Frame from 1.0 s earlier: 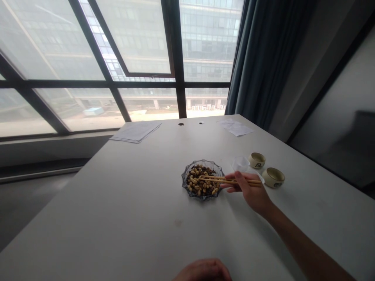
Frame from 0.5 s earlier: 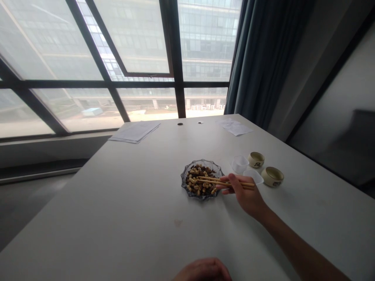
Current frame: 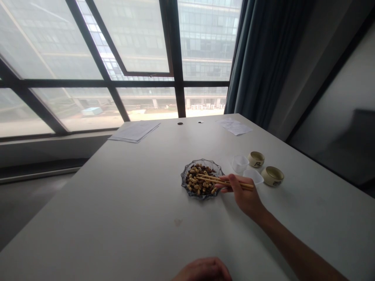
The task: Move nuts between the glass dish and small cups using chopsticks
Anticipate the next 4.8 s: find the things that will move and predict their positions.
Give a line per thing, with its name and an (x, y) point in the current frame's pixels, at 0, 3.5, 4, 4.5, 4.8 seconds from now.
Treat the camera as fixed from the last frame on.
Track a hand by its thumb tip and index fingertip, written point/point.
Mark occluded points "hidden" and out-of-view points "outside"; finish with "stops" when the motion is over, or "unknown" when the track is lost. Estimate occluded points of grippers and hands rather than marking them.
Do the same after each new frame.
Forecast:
pair of wooden chopsticks: (226, 182) (225, 180) (218, 182) (227, 179) (290, 179)
small dark nut: hidden hidden hidden (190, 172) (234, 159)
right hand: (228, 176)/(221, 179) (224, 174)/(216, 178) (222, 177)/(212, 179) (235, 170)/(223, 174) (305, 172)/(284, 174)

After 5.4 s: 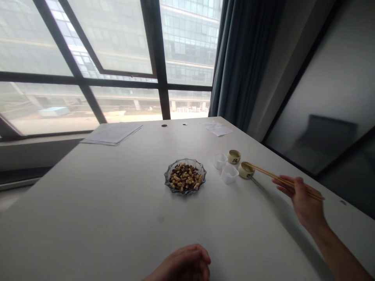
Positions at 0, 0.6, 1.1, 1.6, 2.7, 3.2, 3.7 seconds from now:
pair of wooden chopsticks: (284, 181) (201, 183) (196, 184) (195, 185) (285, 177) (289, 184) (256, 180)
right hand: (295, 176)/(281, 178) (204, 179)/(197, 183) (199, 181)/(189, 183) (196, 183)/(187, 185) (300, 171)/(284, 175) (301, 179)/(286, 181) (266, 173)/(253, 177)

